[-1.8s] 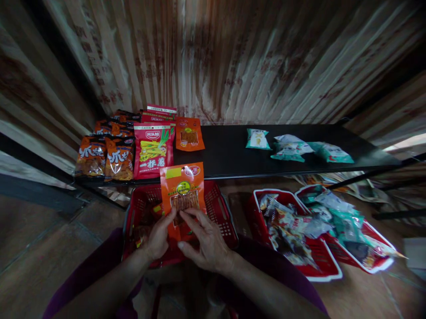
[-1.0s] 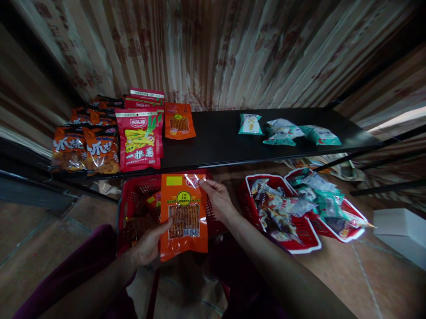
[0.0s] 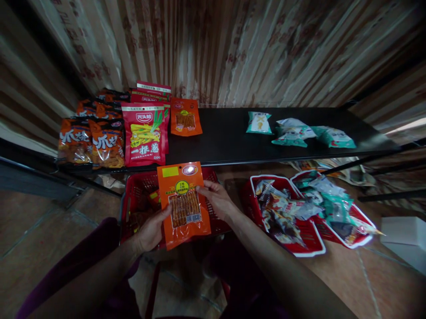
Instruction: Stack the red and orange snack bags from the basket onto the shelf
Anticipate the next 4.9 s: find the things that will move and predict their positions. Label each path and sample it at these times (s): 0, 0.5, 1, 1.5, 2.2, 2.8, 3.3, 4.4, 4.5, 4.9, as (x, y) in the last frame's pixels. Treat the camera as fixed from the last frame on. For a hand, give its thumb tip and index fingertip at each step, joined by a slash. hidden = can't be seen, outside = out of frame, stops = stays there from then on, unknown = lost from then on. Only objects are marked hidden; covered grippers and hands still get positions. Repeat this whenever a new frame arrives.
orange snack stick bag: (184, 204) (187, 203) (180, 195) (183, 194) (185, 196) (186, 189) (188, 189) (194, 179) (193, 176) (193, 148)
left hand: (173, 204)/(182, 201) (175, 207)/(178, 201) (172, 206)/(176, 199) (184, 210)/(187, 208) (181, 216)/(188, 205) (178, 214)/(182, 197) (170, 206)/(175, 193) (177, 187)/(174, 177) (177, 183)/(177, 176) (176, 158)/(180, 149)
right hand: (195, 188)/(192, 186) (196, 186)/(196, 184) (196, 206)/(191, 189) (187, 213)/(192, 186) (189, 218)/(182, 196) (194, 199)/(190, 193) (196, 197)/(192, 191) (202, 184)/(201, 179) (203, 181)/(201, 177) (204, 152)/(202, 154)

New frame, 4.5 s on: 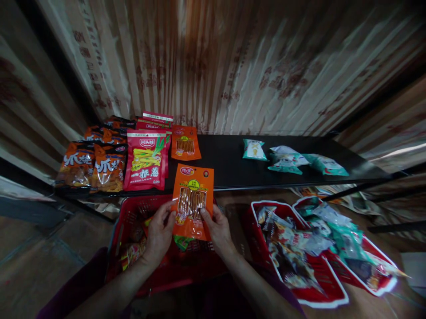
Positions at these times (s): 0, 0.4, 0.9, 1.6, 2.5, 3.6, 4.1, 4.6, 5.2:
orange snack stick bag: (192, 202) (193, 173) (190, 144) (187, 147) (186, 153) (188, 156) stops
left hand: (175, 210)/(176, 202) (176, 183)/(180, 174) (178, 155)/(180, 145) (180, 159)/(177, 150) (192, 164)/(186, 154) (190, 166)/(188, 155) (191, 165)/(189, 155) (189, 165)/(186, 155) (188, 165)/(185, 157)
right hand: (202, 208)/(200, 204) (204, 178)/(202, 179) (201, 149)/(198, 149) (198, 153)/(195, 153) (200, 157)/(199, 157) unknown

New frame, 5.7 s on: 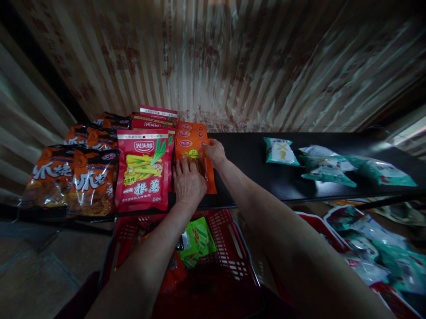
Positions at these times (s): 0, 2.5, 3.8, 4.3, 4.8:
orange snack stick bag: (172, 269) (161, 265) (169, 299) (173, 318) outside
right hand: (202, 144)/(203, 142) (179, 269)/(179, 265) (200, 311)/(201, 308) (193, 259)/(189, 258) (192, 265)/(188, 263)

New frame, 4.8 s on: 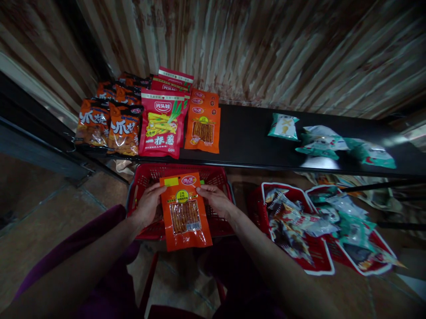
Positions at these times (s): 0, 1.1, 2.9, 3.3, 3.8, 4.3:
orange snack stick bag: (184, 212) (189, 202) (182, 204) (178, 204) (178, 206) (182, 204)
left hand: (170, 188)/(169, 185) (176, 202)/(178, 198) (165, 195)/(165, 193) (165, 188)/(162, 189) (166, 189)/(163, 189) (173, 197)/(173, 194)
right hand: (197, 189)/(193, 192) (198, 190)/(199, 189) (187, 200)/(187, 202) (184, 202)/(184, 202) (185, 199)/(184, 201) (190, 193)/(186, 198)

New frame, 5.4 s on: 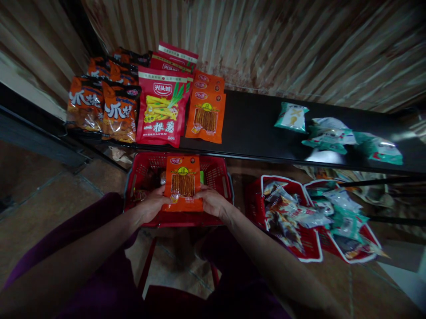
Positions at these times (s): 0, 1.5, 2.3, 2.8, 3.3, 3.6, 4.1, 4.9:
orange snack stick bag: (183, 183) (186, 200) (185, 194) (182, 190) (178, 185) stops
left hand: (177, 203)/(179, 187) (180, 217)/(181, 206) (175, 202)/(172, 188) (177, 196)/(175, 188) unknown
right hand: (194, 200)/(189, 187) (194, 217)/(191, 213) (196, 209)/(194, 213) (194, 205)/(189, 208) (179, 211)/(177, 198) (175, 211)/(178, 191) (176, 208)/(176, 191) (177, 207)/(174, 193)

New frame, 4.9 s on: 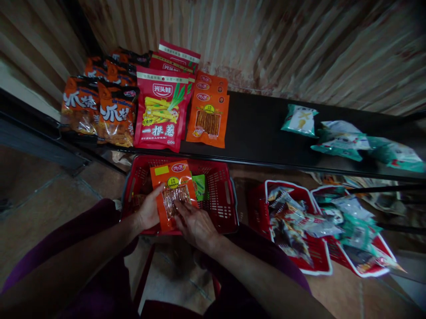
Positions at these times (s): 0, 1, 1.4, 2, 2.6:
orange snack stick bag: (174, 195) (181, 201) (200, 197) (228, 97) (210, 115)
left hand: (167, 184)/(180, 187) (181, 208)/(174, 194) (193, 212)/(190, 204) (202, 110)/(205, 102) (193, 121)/(196, 120)
right hand: (176, 217)/(173, 200) (189, 224)/(181, 223) (217, 219)/(206, 212) (233, 124)/(228, 123) (220, 132)/(219, 138)

